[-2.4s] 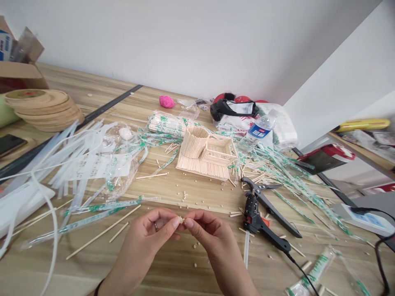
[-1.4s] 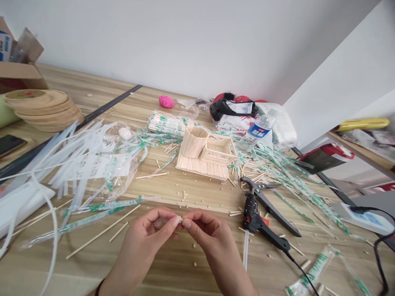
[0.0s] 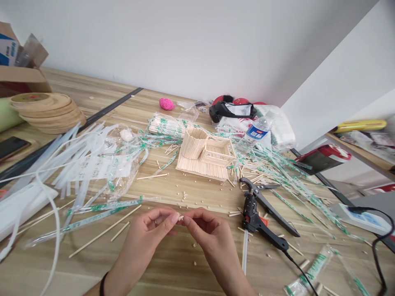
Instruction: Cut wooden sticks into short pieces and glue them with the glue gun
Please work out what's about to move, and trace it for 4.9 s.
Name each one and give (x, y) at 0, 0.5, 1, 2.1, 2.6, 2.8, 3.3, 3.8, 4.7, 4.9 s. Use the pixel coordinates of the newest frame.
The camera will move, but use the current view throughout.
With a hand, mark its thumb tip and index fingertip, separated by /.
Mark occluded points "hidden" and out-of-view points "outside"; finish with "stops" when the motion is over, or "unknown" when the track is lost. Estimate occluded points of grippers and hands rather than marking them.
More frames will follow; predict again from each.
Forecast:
black hot glue gun: (252, 217) (252, 217) (252, 217) (252, 217) (262, 212) (287, 220) (232, 227) stops
small flower-shaped cluster of wooden bits: (181, 218) (180, 216) (181, 219) (175, 211) (176, 215) (176, 214) (180, 217) (180, 218) stops
left hand: (179, 212)/(182, 216) (179, 215)/(182, 214) (181, 217)/(185, 219) (177, 209)/(166, 191) (178, 211)/(165, 199) (178, 212)/(167, 201) (182, 214)/(169, 206) (182, 217)/(169, 209) (184, 217)/(171, 210) (185, 218)/(171, 210)
right hand: (183, 217)/(181, 220) (184, 215)/(181, 218) (185, 220)/(182, 225) (232, 213)/(229, 203) (259, 220)/(256, 214) (261, 217)/(252, 221) (225, 238)/(217, 263) (224, 237)/(217, 263) (226, 235)/(220, 258) (226, 235)/(221, 256)

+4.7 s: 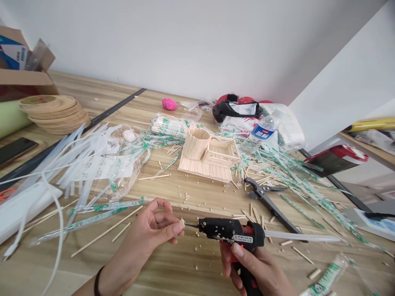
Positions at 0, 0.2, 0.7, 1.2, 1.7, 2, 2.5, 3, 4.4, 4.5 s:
black hot glue gun: (235, 234) (235, 235) (234, 236) (236, 236) (235, 236) (235, 237) (236, 236) (243, 232) (260, 214) (260, 214)
small flower-shaped cluster of wooden bits: (182, 223) (182, 223) (182, 223) (182, 223) (182, 224) (182, 223) (183, 224) (174, 213) (178, 219) (179, 220)
left hand: (185, 220)/(171, 212) (186, 221)/(171, 212) (185, 220)/(172, 212) (186, 223)/(173, 213) (185, 223)/(172, 213) (185, 221)/(172, 213) (186, 223)/(173, 213) (177, 211)/(165, 203) (180, 215)/(167, 207) (182, 217)/(168, 209)
right hand: (229, 241)/(222, 264) (228, 241)/(223, 262) (229, 244)/(224, 267) (229, 243)/(225, 263) (230, 243)/(226, 264) (229, 244)/(225, 268) (230, 243)/(225, 264) (232, 237)/(229, 251) (189, 217)/(182, 220) (187, 218)/(180, 222)

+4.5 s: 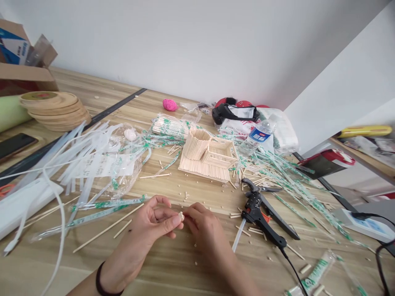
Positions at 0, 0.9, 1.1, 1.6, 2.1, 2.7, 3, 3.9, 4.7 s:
black hot glue gun: (256, 212) (256, 212) (256, 212) (256, 212) (256, 212) (256, 212) (256, 212) hidden (238, 226)
small flower-shaped cluster of wooden bits: (181, 216) (183, 216) (183, 216) (183, 216) (182, 217) (174, 205) (175, 207) (184, 217) (187, 224)
left hand: (184, 213)/(170, 206) (183, 214)/(169, 206) (183, 213)/(169, 206) (183, 214)/(168, 206) (184, 213)/(168, 207) (177, 204)/(162, 196) (177, 205)/(162, 197) (184, 215)/(166, 209) (190, 222)/(170, 208)
right hand: (187, 216)/(180, 220) (187, 214)/(185, 221) (187, 214)/(185, 221) (187, 214)/(184, 221) (187, 213)/(182, 221) (204, 204)/(198, 201) (214, 199)/(206, 195) unknown

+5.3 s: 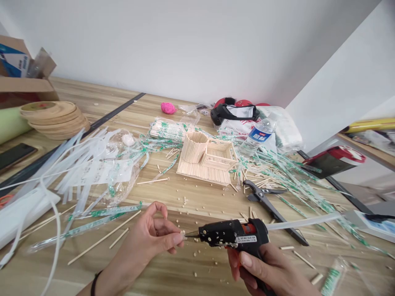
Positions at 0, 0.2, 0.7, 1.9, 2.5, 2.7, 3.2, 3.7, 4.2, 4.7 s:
black hot glue gun: (238, 236) (239, 235) (239, 235) (240, 235) (245, 230) (263, 209) (262, 217) (268, 217) stops
small flower-shaped cluster of wooden bits: (183, 235) (183, 235) (184, 237) (184, 238) (180, 230) (174, 221) (174, 219) (176, 225) (181, 229) (181, 231)
tiny cut wooden piece: hidden hidden hidden hidden hidden hidden hidden hidden (189, 221) (185, 231)
left hand: (186, 233)/(166, 217) (186, 234)/(165, 218) (187, 235)/(167, 218) (188, 234)/(168, 220) (182, 228)/(163, 215) (175, 219)/(157, 208) (175, 218)/(157, 208) (178, 222)/(159, 212) (180, 227)/(161, 215) (182, 229)/(161, 217)
right hand: (237, 250)/(232, 265) (237, 251)/(233, 267) (237, 250)/(234, 269) (238, 251)/(238, 265) (241, 241)/(240, 253) (247, 222)/(255, 219) (249, 217)/(243, 211) (186, 211)/(180, 217) (185, 220)/(187, 224) (182, 229)/(185, 235)

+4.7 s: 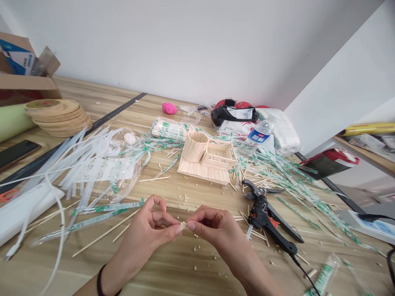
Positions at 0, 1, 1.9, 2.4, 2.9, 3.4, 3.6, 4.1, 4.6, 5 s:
small flower-shaped cluster of wooden bits: (183, 225) (182, 221) (191, 218) (234, 176) (200, 154) (199, 146) (199, 145) (197, 144) (203, 154) (202, 170)
left hand: (183, 223)/(164, 212) (182, 220)/(163, 211) (182, 215)/(169, 207) (173, 204)/(161, 203) (188, 167)/(187, 159) (209, 145)/(211, 139) (208, 146)/(210, 141) unknown
right hand: (184, 223)/(187, 229) (188, 218)/(186, 221) (193, 221)/(189, 216) (234, 176)/(233, 173) (200, 155)/(201, 150) (200, 149)/(200, 146) (200, 148)/(200, 144) (199, 149)/(198, 144) (208, 155)/(203, 152) (206, 170)/(201, 167)

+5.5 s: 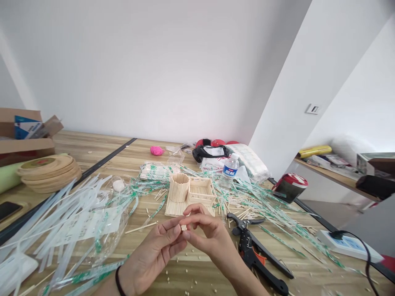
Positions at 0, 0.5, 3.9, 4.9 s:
small flower-shaped cluster of wooden bits: (184, 228) (181, 227) (180, 239) (180, 235)
left hand: (184, 226)/(188, 217) (182, 227)/(176, 212) (185, 238)/(175, 222) (184, 237)/(175, 221)
right hand: (184, 232)/(180, 224) (241, 244)/(233, 227) unknown

